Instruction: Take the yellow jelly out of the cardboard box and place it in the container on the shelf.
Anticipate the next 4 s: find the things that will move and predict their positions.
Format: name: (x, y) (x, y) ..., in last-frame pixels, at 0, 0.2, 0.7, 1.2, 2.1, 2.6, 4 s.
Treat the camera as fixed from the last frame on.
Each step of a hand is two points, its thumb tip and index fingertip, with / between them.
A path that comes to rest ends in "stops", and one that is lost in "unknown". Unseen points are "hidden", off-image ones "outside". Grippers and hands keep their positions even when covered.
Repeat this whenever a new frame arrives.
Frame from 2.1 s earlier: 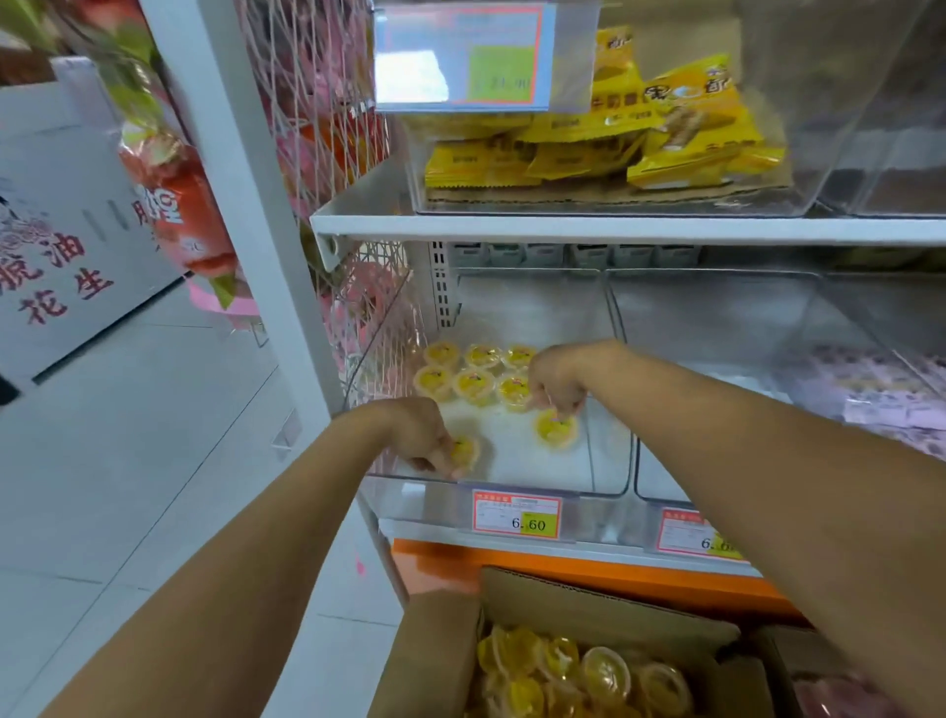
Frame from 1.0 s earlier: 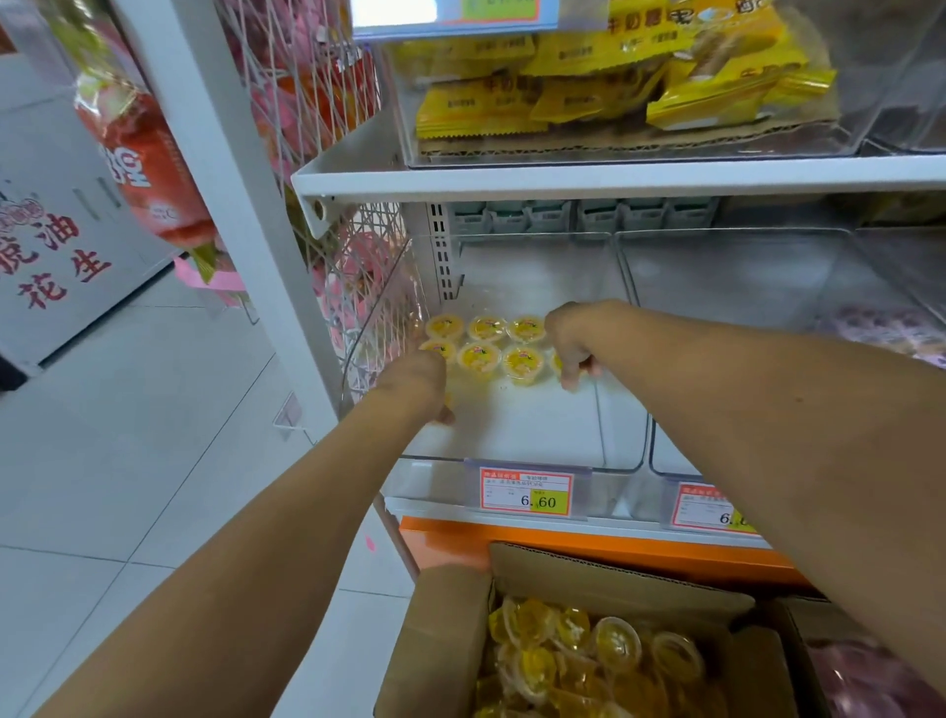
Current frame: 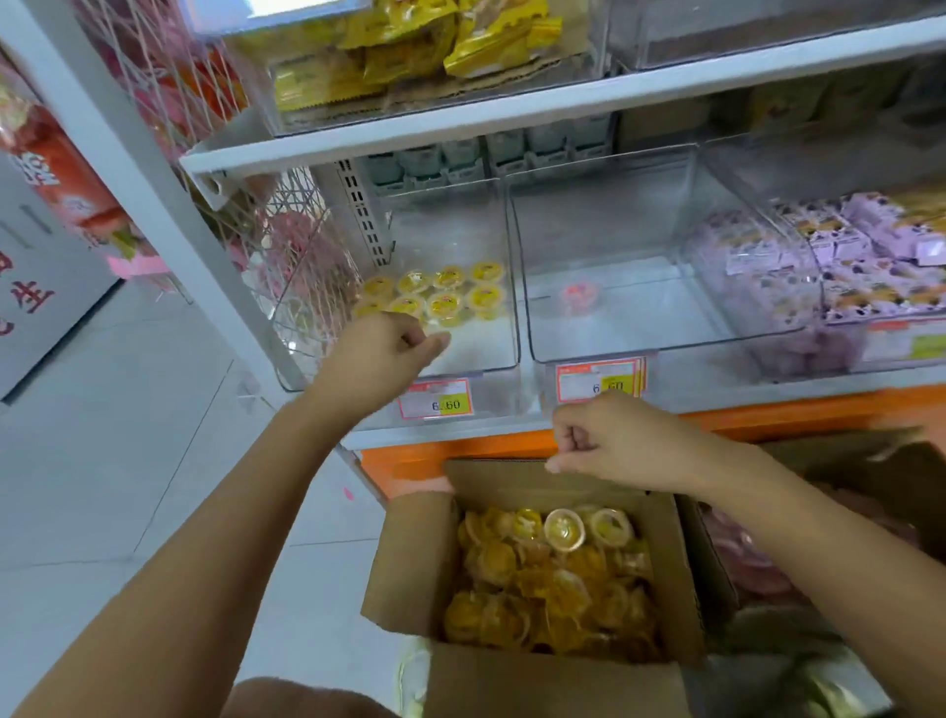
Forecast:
yellow jelly cup: hidden hidden hidden (495, 532) (387, 335) (417, 360) (405, 345)
left hand: (441, 332)/(414, 364) (543, 489)/(511, 507) (506, 579)/(493, 572) (513, 530)/(498, 530) (388, 342)/(378, 342) (418, 365)/(401, 369) (389, 356)/(397, 371)
right hand: (546, 471)/(573, 462) (589, 528)/(596, 532) (573, 612)/(556, 570) (595, 597)/(574, 575) (458, 338)/(459, 318) (478, 346)/(481, 333) (459, 342)/(470, 334)

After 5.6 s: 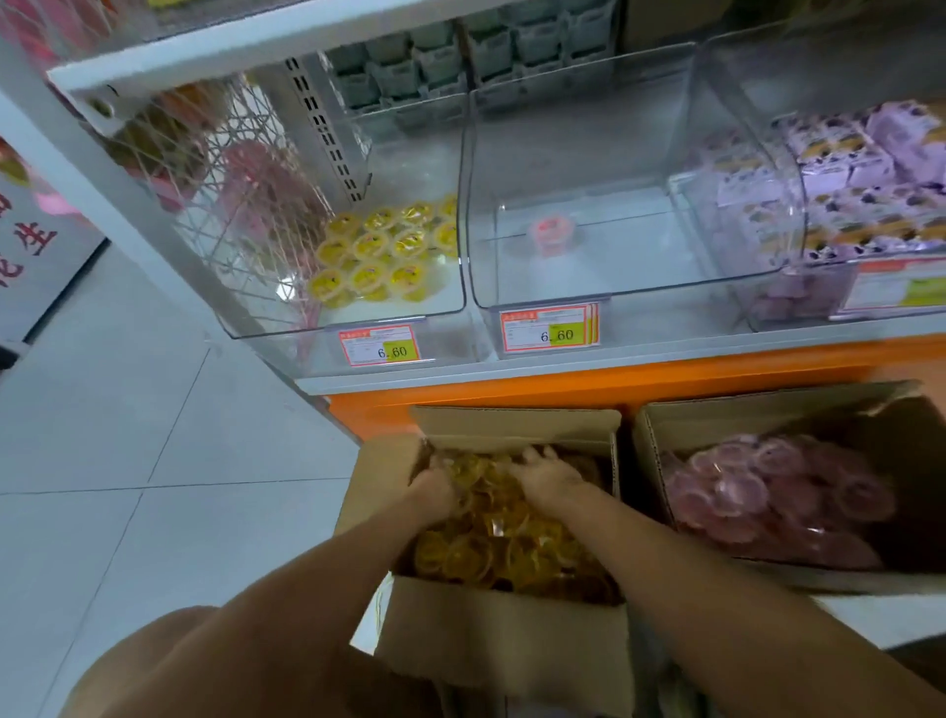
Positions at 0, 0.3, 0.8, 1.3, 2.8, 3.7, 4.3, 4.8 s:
yellow jelly cup: hidden hidden (438, 473) (414, 378) (351, 314) (331, 321) (318, 328) (315, 314)
yellow jelly cup: hidden hidden (560, 475) (531, 315) (451, 305) (458, 276) hidden hidden
left hand: (453, 487)/(457, 492) (437, 474)/(432, 467) (427, 460)/(424, 458) (383, 381)/(396, 366) (356, 321)/(314, 318) (339, 306)/(305, 305) (343, 327)/(329, 309) (396, 347)/(343, 383)
right hand: (527, 491)/(502, 454) (541, 504)/(514, 452) (559, 477)/(539, 469) (528, 316)/(510, 297) (421, 315)/(446, 289) (438, 293)/(444, 262) (427, 310)/(434, 313) (376, 320)/(407, 323)

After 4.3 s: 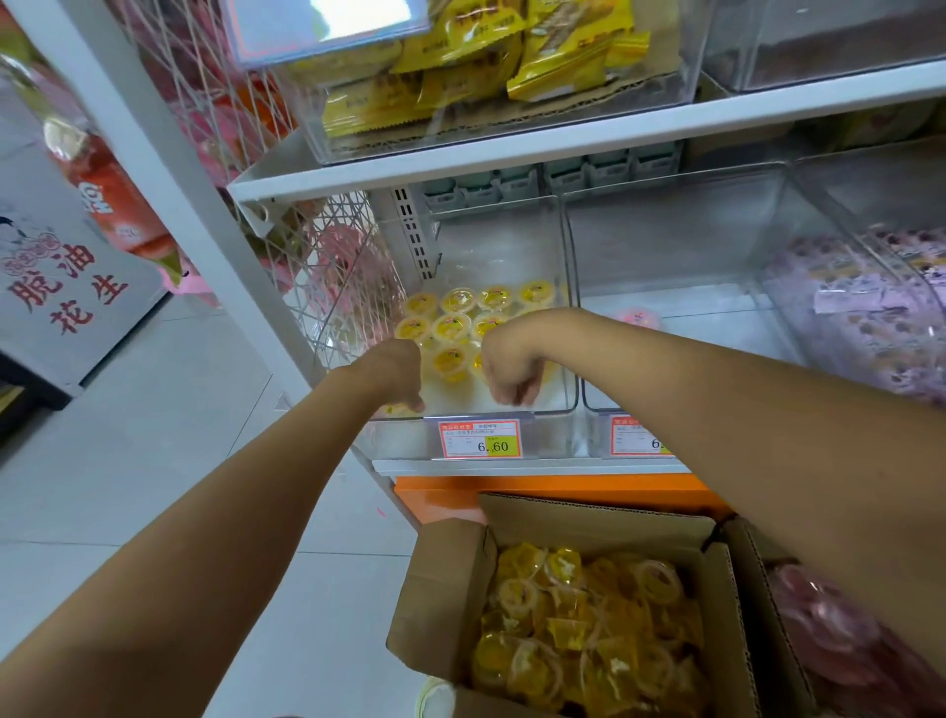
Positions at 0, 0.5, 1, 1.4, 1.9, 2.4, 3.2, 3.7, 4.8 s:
yellow jelly cup: hidden hidden hidden hidden (565, 522) (449, 376) (461, 408) (452, 403) (445, 403)
yellow jelly cup: hidden hidden hidden hidden (649, 500) (503, 367) (526, 401) (521, 404) (497, 397)
left hand: (422, 408)/(408, 388) (513, 450)/(458, 486) (533, 649)/(514, 665) (534, 679)/(523, 659) (558, 553)/(566, 505) (452, 400)/(453, 358) (462, 401)/(430, 406) (434, 396)/(422, 401) (499, 395)/(471, 403)
right hand: (514, 399)/(519, 401) (492, 420)/(522, 425) (604, 639)/(606, 650) (626, 642)/(623, 634) (669, 500)/(644, 467) (504, 345)/(491, 341) (517, 367)/(522, 363) (514, 398)/(523, 398) (495, 353)/(486, 359)

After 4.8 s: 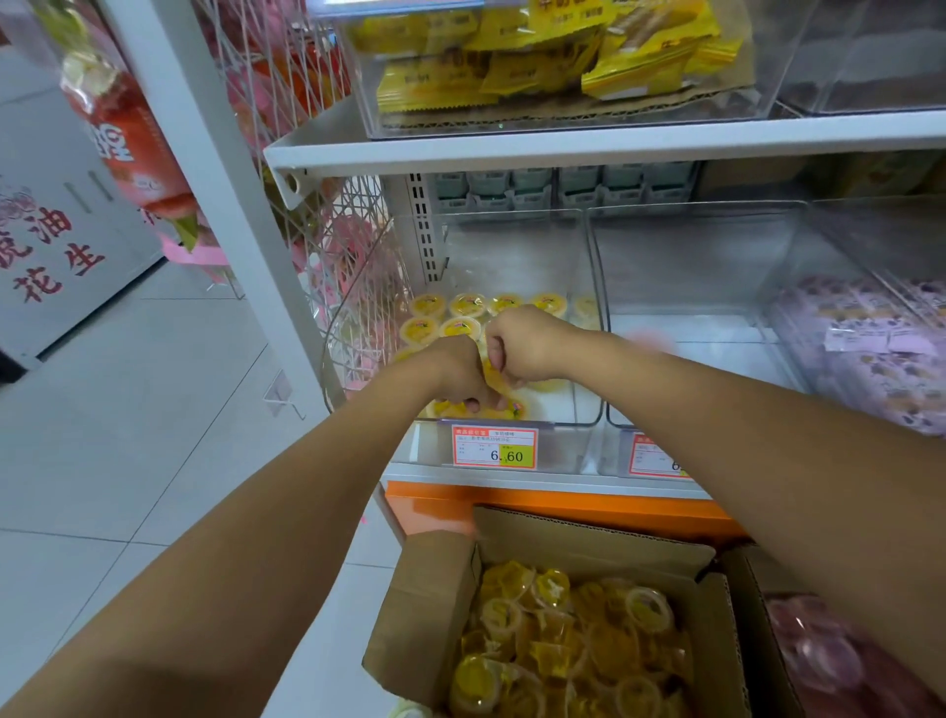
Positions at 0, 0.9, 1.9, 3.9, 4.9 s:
yellow jelly cup: hidden hidden hidden (425, 371) (400, 376)
left hand: (509, 404)/(479, 410) (440, 408)/(448, 411) (490, 682)/(473, 679) (412, 378)/(423, 371) (394, 375)/(376, 388)
right hand: (509, 360)/(500, 366) (534, 436)/(524, 430) (637, 692)/(635, 687) (541, 379)/(544, 375) (423, 368)/(414, 369)

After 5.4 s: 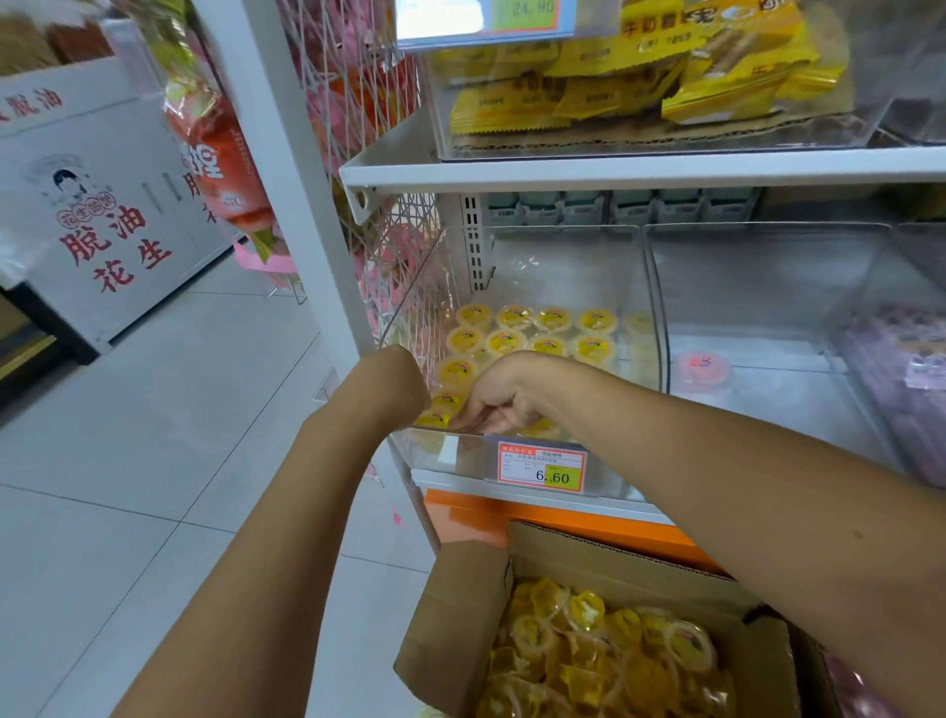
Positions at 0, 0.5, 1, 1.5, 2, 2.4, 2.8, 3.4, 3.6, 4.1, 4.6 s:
yellow jelly cup: (438, 413) (433, 443) (434, 442) stops
yellow jelly cup: hidden hidden hidden hidden hidden hidden (595, 685) (548, 390) (463, 343) (457, 360) (538, 368)
yellow jelly cup: hidden hidden hidden hidden (715, 688) (691, 647) (698, 659) (765, 448) (589, 375) (495, 425) hidden
left hand: (415, 385)/(407, 388) (418, 399)/(446, 401) (466, 399)/(436, 414) (472, 407)/(442, 406) (576, 453)/(537, 499) (588, 660)/(568, 657) (598, 694)/(590, 708) (532, 395)/(522, 442) (446, 355)/(454, 390) (430, 372)/(443, 395) (507, 356)/(503, 381)
right hand: (456, 430)/(456, 433) (457, 439)/(466, 450) (501, 438)/(493, 416) (514, 418)/(518, 404) (672, 657)/(702, 675) (708, 639)/(686, 625) (725, 651)/(708, 647) (783, 459)/(778, 423) (602, 366)/(597, 353) (502, 430)/(507, 419) (521, 374)/(522, 354)

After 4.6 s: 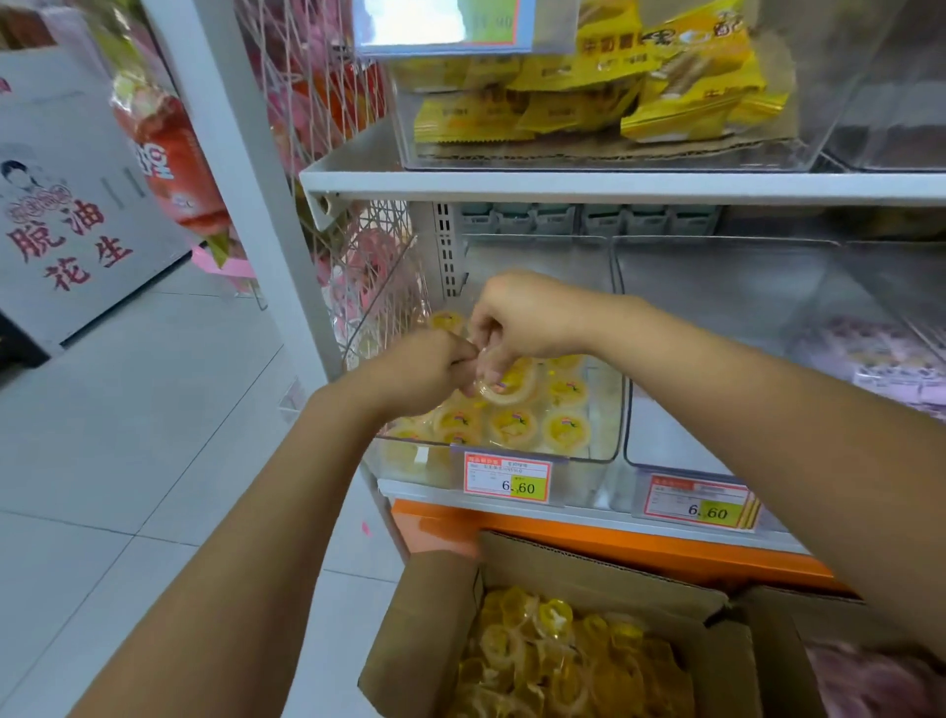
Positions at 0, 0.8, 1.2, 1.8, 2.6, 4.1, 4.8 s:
yellow jelly cup: (506, 378) (570, 446) (569, 446) (571, 460) (573, 479) stops
yellow jelly cup: hidden hidden hidden hidden hidden (611, 610) (459, 395)
yellow jelly cup: hidden hidden hidden hidden hidden (724, 645) (545, 378)
left hand: (474, 365)/(470, 390) (459, 421)/(474, 399) (457, 430)/(474, 384) (441, 429)/(470, 387) (569, 687)/(554, 664) (606, 629)/(616, 612) (461, 393)/(456, 400)
right hand: (489, 384)/(489, 363) (539, 437)/(539, 447) (534, 449)/(546, 455) (488, 449)/(498, 432) (653, 684)/(651, 651) (781, 695)/(683, 605) (550, 382)/(540, 371)

